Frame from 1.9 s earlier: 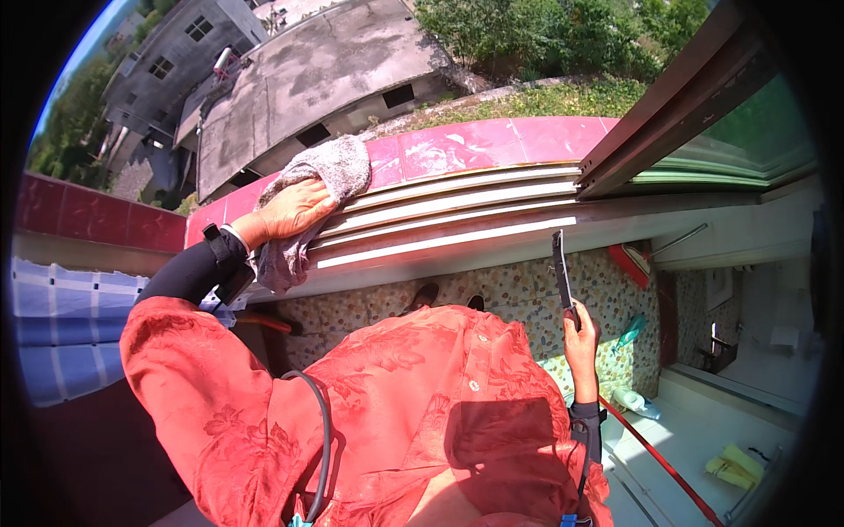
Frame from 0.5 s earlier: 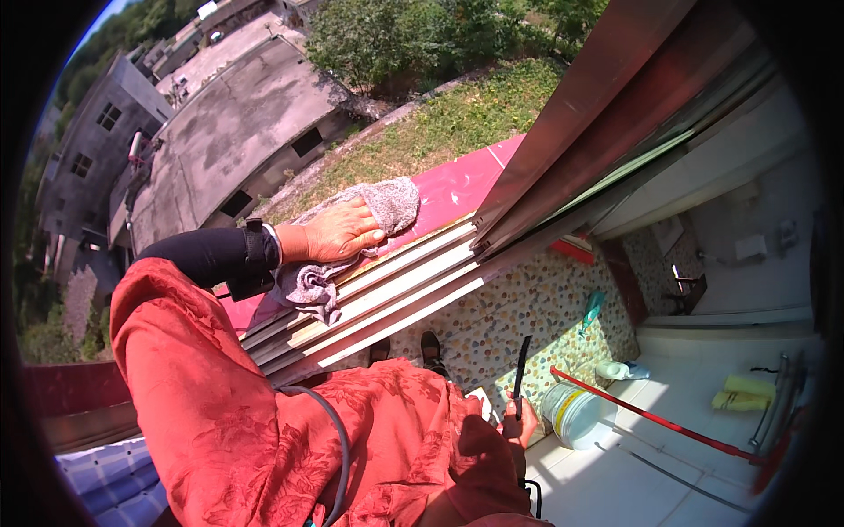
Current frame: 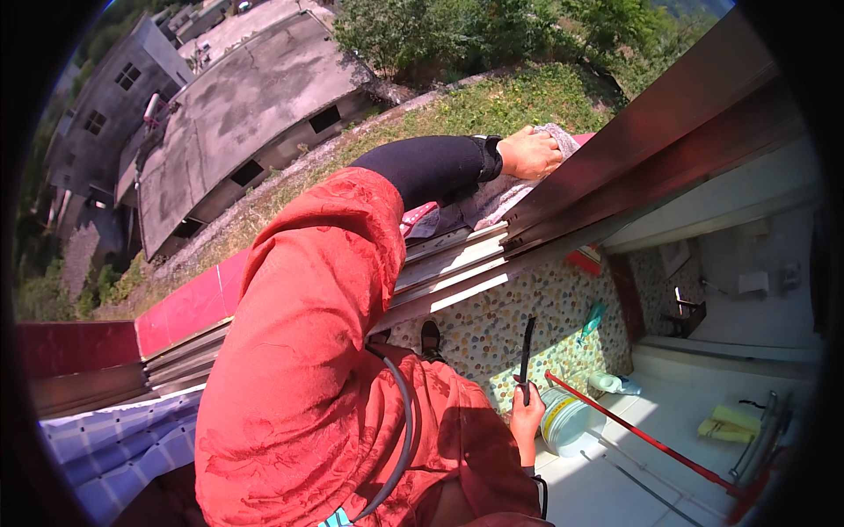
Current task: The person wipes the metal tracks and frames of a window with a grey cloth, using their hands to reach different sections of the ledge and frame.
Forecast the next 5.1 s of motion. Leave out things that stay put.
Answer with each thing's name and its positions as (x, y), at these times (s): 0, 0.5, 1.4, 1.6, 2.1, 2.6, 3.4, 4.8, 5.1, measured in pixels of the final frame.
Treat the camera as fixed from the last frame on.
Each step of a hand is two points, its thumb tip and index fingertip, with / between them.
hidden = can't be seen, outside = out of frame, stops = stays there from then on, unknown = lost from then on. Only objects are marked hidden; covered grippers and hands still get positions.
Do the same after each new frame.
grey cloth: (514, 178) (359, 153) (368, 249) (429, 221) (354, 253) (420, 222) (436, 210) (337, 254) (420, 217)
black narrow cleaning brush: (526, 356) (503, 341) (510, 345) (514, 351) (507, 342) (510, 352) (508, 352) (486, 353) (483, 359)
left hand: (555, 169)/(555, 160) (357, 77)/(374, 87) (399, 294)/(415, 264) (470, 263)/(470, 242) (351, 313)/(366, 280) (461, 272)/(464, 244) (478, 271)/(488, 235) (377, 295)/(390, 278) (465, 263)/(470, 247)
right hand: (518, 389)/(515, 381) (498, 378)/(501, 371) (500, 380)/(505, 371) (504, 385)/(507, 374) (499, 379)/(503, 367) (505, 384)/(508, 373) (502, 388)/(507, 375) (477, 391)/(481, 375) (474, 399)/(477, 382)

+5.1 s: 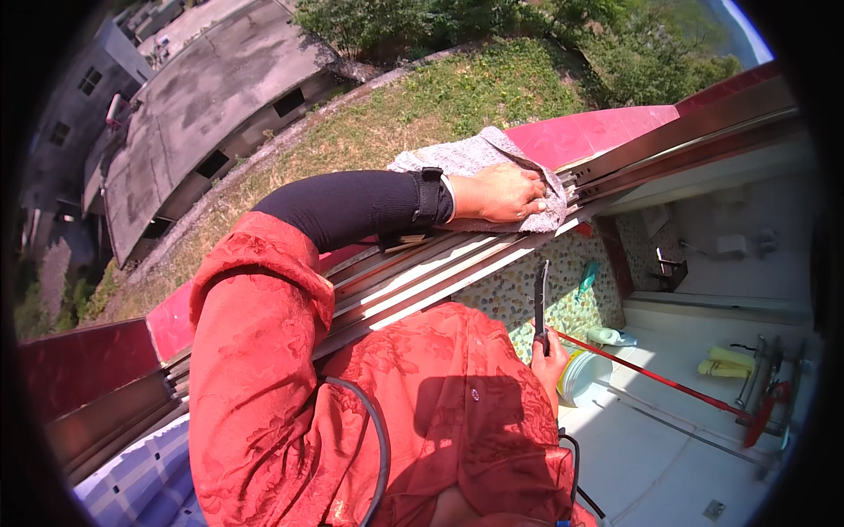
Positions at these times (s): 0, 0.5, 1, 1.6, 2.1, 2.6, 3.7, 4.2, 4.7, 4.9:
grey cloth: (491, 171) (434, 202) (383, 235) (508, 325) (504, 308) (343, 387) (425, 243) (489, 199) (298, 295) (299, 290)
black narrow cleaning brush: (541, 303) (545, 318) (546, 299) (557, 305) (565, 327) (555, 311) (513, 328) (531, 342) (506, 325) (518, 326)
left hand: (539, 211)/(536, 198) (442, 232)/(435, 222) (321, 180)/(379, 167) (537, 288)/(522, 272) (518, 263)/(499, 259) unknown
right hand: (536, 342)/(539, 325) (535, 353)/(541, 338) (549, 333)/(551, 317) (558, 334)/(559, 323) (561, 356)/(564, 344) (558, 340)/(559, 329) (515, 361)/(518, 348) (529, 371)/(532, 359) (510, 358)/(513, 345) (520, 357)/(523, 345)

